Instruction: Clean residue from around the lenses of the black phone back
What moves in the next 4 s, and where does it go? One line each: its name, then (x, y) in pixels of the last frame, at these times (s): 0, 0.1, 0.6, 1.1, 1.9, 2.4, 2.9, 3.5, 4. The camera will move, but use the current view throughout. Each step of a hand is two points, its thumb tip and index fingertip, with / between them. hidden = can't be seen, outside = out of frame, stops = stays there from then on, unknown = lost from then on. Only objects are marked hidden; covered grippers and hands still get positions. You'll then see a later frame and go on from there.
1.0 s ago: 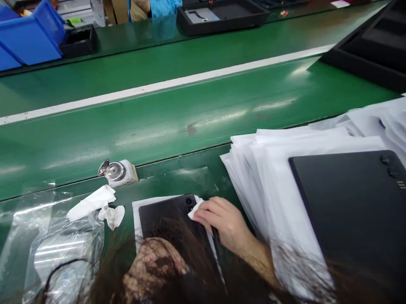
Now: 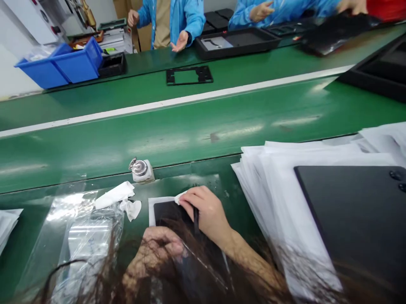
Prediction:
black tweezers: (196, 220) (182, 222) (240, 240) (241, 247) (233, 211) (236, 212) (237, 238) (238, 239) (250, 246)
small folded white wipe: (181, 198) (169, 205) (177, 205) stops
left hand: (180, 245)/(181, 250) (177, 240)/(178, 248) (181, 242)/(183, 244) (181, 240)/(183, 241) (180, 239)/(184, 244) (180, 240)/(184, 245) (179, 241)/(181, 244) (180, 241)/(182, 244) (179, 238)/(181, 240)
right hand: (179, 195)/(178, 201) (171, 202)/(169, 208) (216, 244)/(222, 246) (212, 254)/(222, 261) (209, 202)/(218, 209) (214, 202)/(221, 208) (214, 245)/(221, 249) (213, 245)/(224, 249) (221, 248)/(231, 253)

